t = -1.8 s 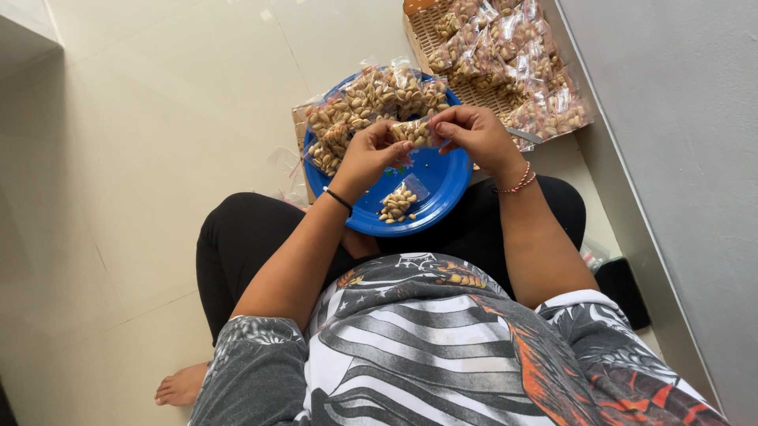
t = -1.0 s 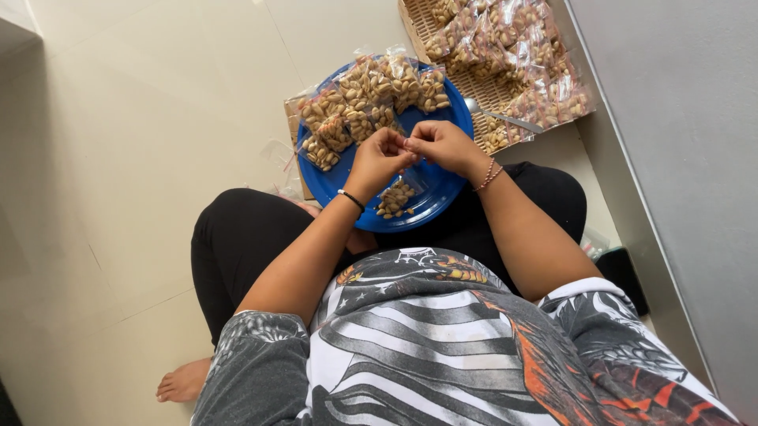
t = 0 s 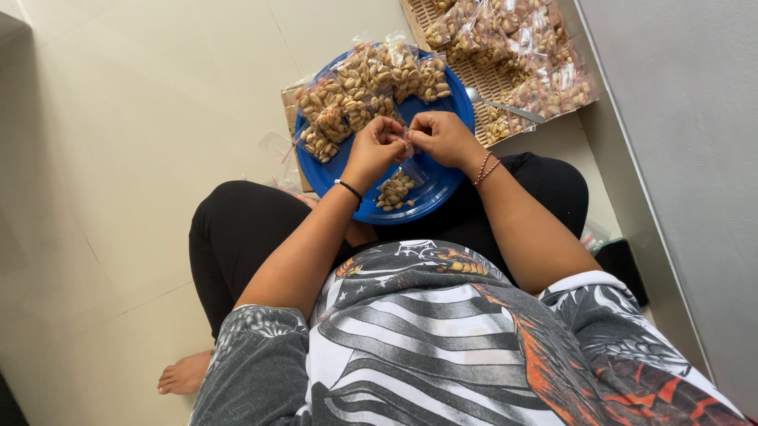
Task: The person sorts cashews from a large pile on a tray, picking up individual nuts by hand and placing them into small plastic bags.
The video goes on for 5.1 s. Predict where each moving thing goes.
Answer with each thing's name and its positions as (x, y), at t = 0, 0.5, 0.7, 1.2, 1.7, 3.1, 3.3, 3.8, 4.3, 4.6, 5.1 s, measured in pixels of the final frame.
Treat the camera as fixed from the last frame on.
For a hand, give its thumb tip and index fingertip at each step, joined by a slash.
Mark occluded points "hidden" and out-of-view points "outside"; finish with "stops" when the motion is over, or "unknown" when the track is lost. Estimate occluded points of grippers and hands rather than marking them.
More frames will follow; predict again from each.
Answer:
small clear bag of nuts: (405, 146) (409, 147) (414, 154) (409, 158) (404, 147) (405, 105) (401, 106) (414, 99) (406, 105) (406, 98) (406, 98)
small clear bag of nuts: (397, 186) (397, 186) (397, 186) (397, 186) (397, 186) (397, 186) (397, 186) (397, 186) (404, 182) (399, 141) (403, 137)
left hand: (401, 142)/(401, 131) (407, 132)/(408, 135) (418, 148)/(411, 145) (407, 154)/(407, 152) (396, 143)/(402, 142) (414, 119)/(404, 109) (411, 118)/(400, 109) (379, 104)/(369, 89) (404, 189)/(392, 172) (400, 159)/(388, 143) (415, 158)/(394, 127)
right hand: (410, 136)/(413, 143) (412, 138)/(420, 147) (419, 140)/(421, 150) (412, 147)/(421, 152) (408, 138)/(418, 139) (409, 124)/(411, 108) (410, 120)/(408, 108) (423, 109)/(424, 98) (418, 115)/(425, 105) (429, 115)/(420, 129) (420, 137)/(422, 134)

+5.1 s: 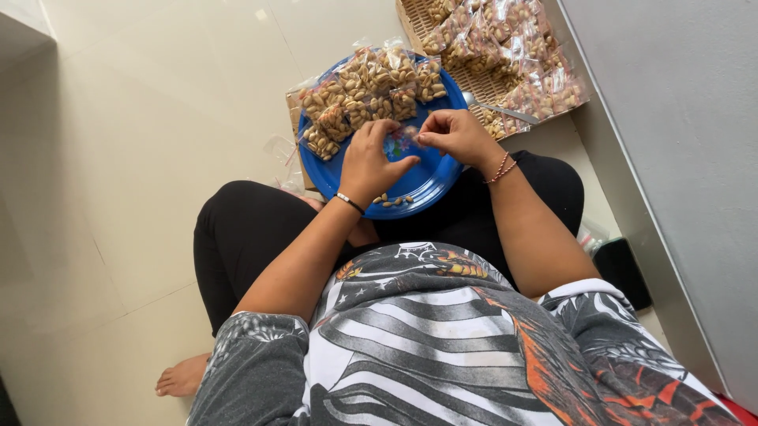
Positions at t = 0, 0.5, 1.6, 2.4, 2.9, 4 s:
small clear bag of nuts: (404, 140) (406, 150) (411, 120) (421, 129) (442, 101) (441, 101)
left hand: (416, 160)/(395, 130) (400, 145)/(405, 155) (406, 136)/(403, 130) (414, 149)/(405, 137) (413, 151)/(412, 143) (419, 157)/(420, 148)
right hand: (421, 140)/(423, 137) (412, 146)/(419, 146) (411, 130)/(412, 127) (430, 128)/(428, 125) (445, 104)/(458, 104) (543, 100)/(546, 89)

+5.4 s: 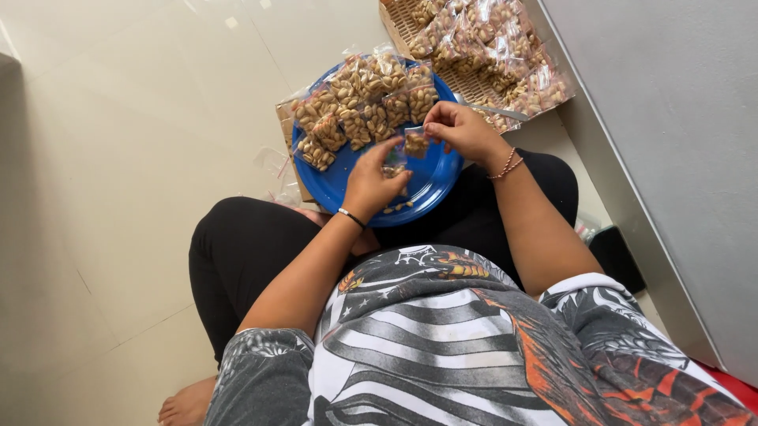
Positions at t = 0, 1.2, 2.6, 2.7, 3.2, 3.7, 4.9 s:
small clear bag of nuts: (416, 142) (408, 165) (399, 97) (394, 99) (397, 118) stops
small clear bag of nuts: (393, 164) (377, 191) (377, 191) (377, 191) (377, 191) (377, 191) (381, 181)
left hand: (408, 176)/(402, 138) (403, 167)/(399, 179) (410, 119)/(399, 113) (399, 114)/(397, 113) (403, 132)/(395, 117) (361, 128)/(355, 120) (383, 164)/(376, 156)
right hand: (426, 129)/(426, 125) (414, 162)/(418, 163) (399, 119)/(411, 117) (398, 129)/(403, 119) (411, 131)/(415, 118) (412, 120)/(414, 112) (395, 164)/(394, 162)

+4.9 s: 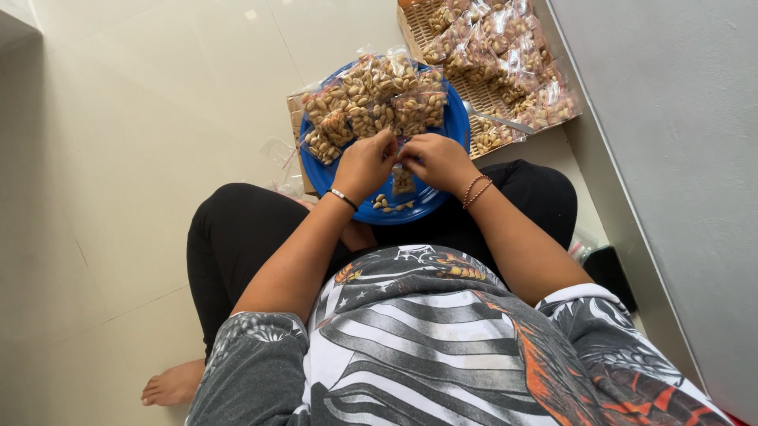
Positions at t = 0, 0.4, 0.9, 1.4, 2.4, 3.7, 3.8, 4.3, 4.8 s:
small clear bag of nuts: (402, 175) (407, 149) (416, 163) (428, 157) (489, 132) (457, 144) (454, 143) (398, 139) (375, 144)
left hand: (396, 161)/(389, 153) (408, 154)/(405, 164) (414, 160)/(411, 169) (418, 174)/(403, 174) (465, 150)/(454, 142) (451, 160)/(450, 137) (444, 162)/(437, 130) (300, 140)/(291, 131) (320, 145)/(283, 123)
right hand: (407, 162)/(407, 161) (409, 165)/(418, 161) (418, 164)/(420, 166) (427, 161)/(432, 156) (465, 154)/(468, 148) (446, 153)/(455, 147) (449, 151)/(457, 147) (402, 143)/(399, 136) (386, 146)/(387, 111)

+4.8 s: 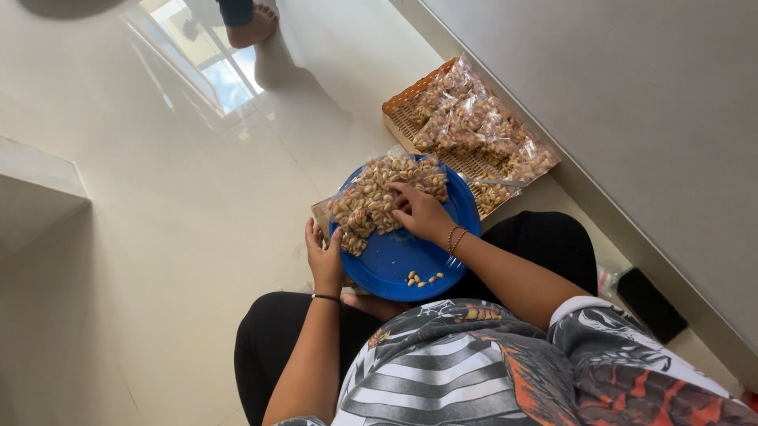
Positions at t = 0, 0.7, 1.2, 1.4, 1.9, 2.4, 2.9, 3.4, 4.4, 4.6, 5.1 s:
small clear bag of nuts: (386, 214) (407, 188) stops
small clear bag of nuts: hidden hidden hidden hidden (539, 150) (531, 152) (531, 141) (423, 219) (428, 214) stops
left hand: (342, 227)/(309, 217) (343, 213)/(309, 204) (367, 209)/(321, 186) (366, 214)/(322, 189) (358, 214)/(315, 191) (356, 213)/(320, 191) (353, 215)/(322, 194) (380, 219)/(369, 199) (433, 217)/(435, 219) (427, 215)/(423, 227) (436, 228)/(429, 201)
right hand: (396, 213)/(390, 186) (434, 207)/(426, 187) (516, 153)/(520, 148) (538, 144)/(541, 139) (539, 156)/(552, 134) (537, 157)/(537, 157) (553, 134)/(552, 132) (430, 206)/(430, 207) (427, 210)/(435, 213) (434, 217)/(441, 219) (442, 206)/(432, 201)

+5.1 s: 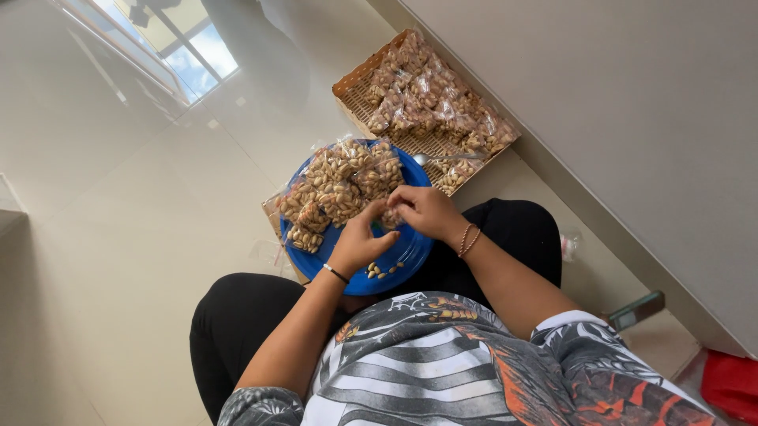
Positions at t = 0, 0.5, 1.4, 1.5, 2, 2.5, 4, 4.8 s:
small clear bag of nuts: (390, 217) (390, 194) (393, 185) (393, 181) (350, 199) (367, 191) stops
small clear bag of nuts: hidden hidden (403, 205) (403, 205) (403, 208) (403, 210) (384, 206) (391, 219)
left hand: (396, 234)/(388, 205) (398, 211)/(389, 198) (351, 193)/(343, 178) (323, 191)/(320, 181) (324, 202)/(320, 193) (343, 210)/(343, 200) (381, 219)/(378, 207) (387, 221)/(390, 219)
right hand: (402, 210)/(391, 206) (394, 193)/(395, 185) (411, 189)/(417, 176) (416, 176)/(423, 164) (372, 202)/(383, 192) (423, 196)/(426, 200) (400, 201)/(397, 196) (384, 212)/(394, 219)

